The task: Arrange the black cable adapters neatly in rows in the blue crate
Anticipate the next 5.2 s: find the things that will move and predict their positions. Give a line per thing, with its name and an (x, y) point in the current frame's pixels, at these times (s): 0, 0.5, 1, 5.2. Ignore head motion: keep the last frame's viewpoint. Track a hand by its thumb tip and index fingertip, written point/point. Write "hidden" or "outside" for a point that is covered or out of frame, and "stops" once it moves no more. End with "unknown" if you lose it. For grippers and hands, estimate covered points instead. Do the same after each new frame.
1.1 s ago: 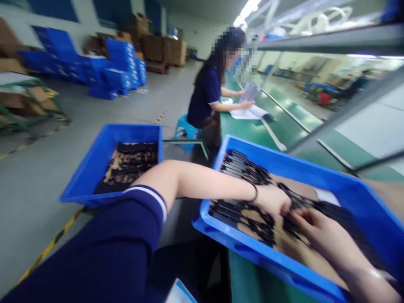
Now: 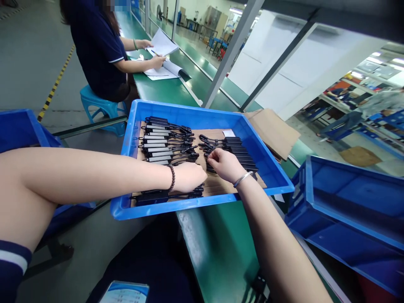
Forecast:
left hand: (194, 183)/(196, 182) (205, 170)/(207, 165) (208, 164)/(205, 163) (217, 171)/(210, 172)

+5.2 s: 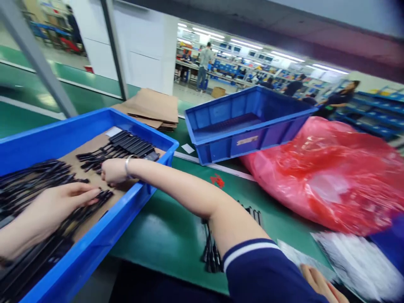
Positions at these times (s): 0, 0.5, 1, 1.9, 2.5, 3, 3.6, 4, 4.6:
left hand: (97, 189)/(99, 193) (91, 200)/(94, 190) (90, 224)/(98, 212) (95, 200)/(97, 198) (95, 195)/(95, 196) (90, 188)/(92, 189) (93, 189)/(92, 191) (93, 193)/(93, 192) (89, 186)/(91, 186)

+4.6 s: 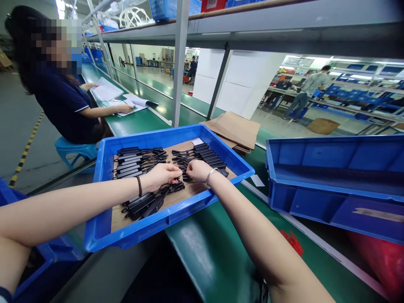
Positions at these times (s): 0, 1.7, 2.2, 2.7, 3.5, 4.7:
bunch of black cable adapters: (199, 153) (202, 152) (205, 152) (205, 147) (171, 132) (158, 124)
left hand: (184, 174)/(182, 174) (203, 152)/(203, 144) (208, 156)/(210, 142) (207, 154)/(207, 135) (176, 124)/(182, 121) (156, 121)/(171, 115)
right hand: (189, 173)/(189, 176) (186, 183)/(183, 178) unknown

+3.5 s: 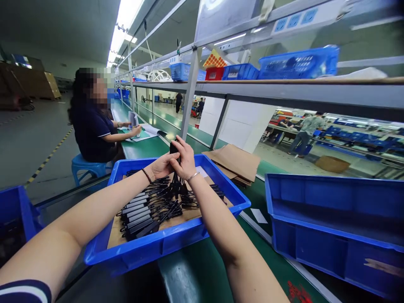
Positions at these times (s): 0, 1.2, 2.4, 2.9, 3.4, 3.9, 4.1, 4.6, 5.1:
bunch of black cable adapters: (175, 160) (167, 153) (164, 152) (164, 153) (167, 154) (170, 156) stops
left hand: (180, 154)/(185, 152) (165, 151)/(177, 147) (162, 147)/(173, 145) (163, 148)/(173, 145) (167, 154)/(177, 149) (170, 158)/(179, 151) (170, 157)/(179, 153) (171, 158)/(182, 154) (172, 159)/(181, 155)
right hand: (170, 159)/(172, 141) (175, 165)/(166, 176) (176, 187)/(170, 182) (177, 190)/(170, 184) (176, 192)/(173, 189) (174, 191)/(171, 186) (174, 187)/(170, 184) (176, 192)/(172, 188) (172, 185)/(171, 187)

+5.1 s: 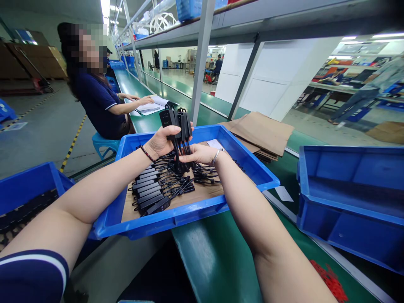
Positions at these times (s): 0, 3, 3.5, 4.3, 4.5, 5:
bunch of black cable adapters: (177, 127) hidden outside hidden hidden hidden
bunch of black cable adapters: (213, 174) (213, 174) (213, 174) (213, 174) (213, 174) (231, 175)

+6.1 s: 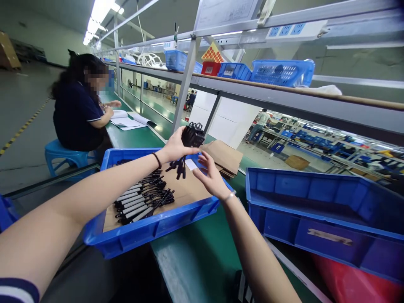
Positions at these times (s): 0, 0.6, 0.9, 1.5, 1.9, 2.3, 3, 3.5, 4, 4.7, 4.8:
bunch of black cable adapters: (191, 140) (175, 146) (192, 146) (198, 146) (195, 147) (194, 147) (193, 147) (192, 148) (191, 148) (195, 147) (195, 146)
left hand: (198, 150)/(192, 131) (177, 155)/(164, 135) (173, 147)/(182, 156) (180, 172)/(187, 167) (183, 180)/(188, 171) (179, 172)/(186, 164) (182, 171)/(181, 171) (183, 173)/(184, 171) (184, 178)/(186, 173) (182, 174)/(186, 169) (183, 174)/(188, 170)
right hand: (196, 171)/(201, 153) (183, 136)/(179, 132) (210, 136)/(192, 130) (216, 138)/(198, 128) (214, 138)/(195, 129) (211, 137)/(195, 129) (209, 137)/(193, 131) (208, 137)/(192, 131) (208, 137)/(191, 131) (213, 138)/(196, 129) (213, 137)/(195, 130)

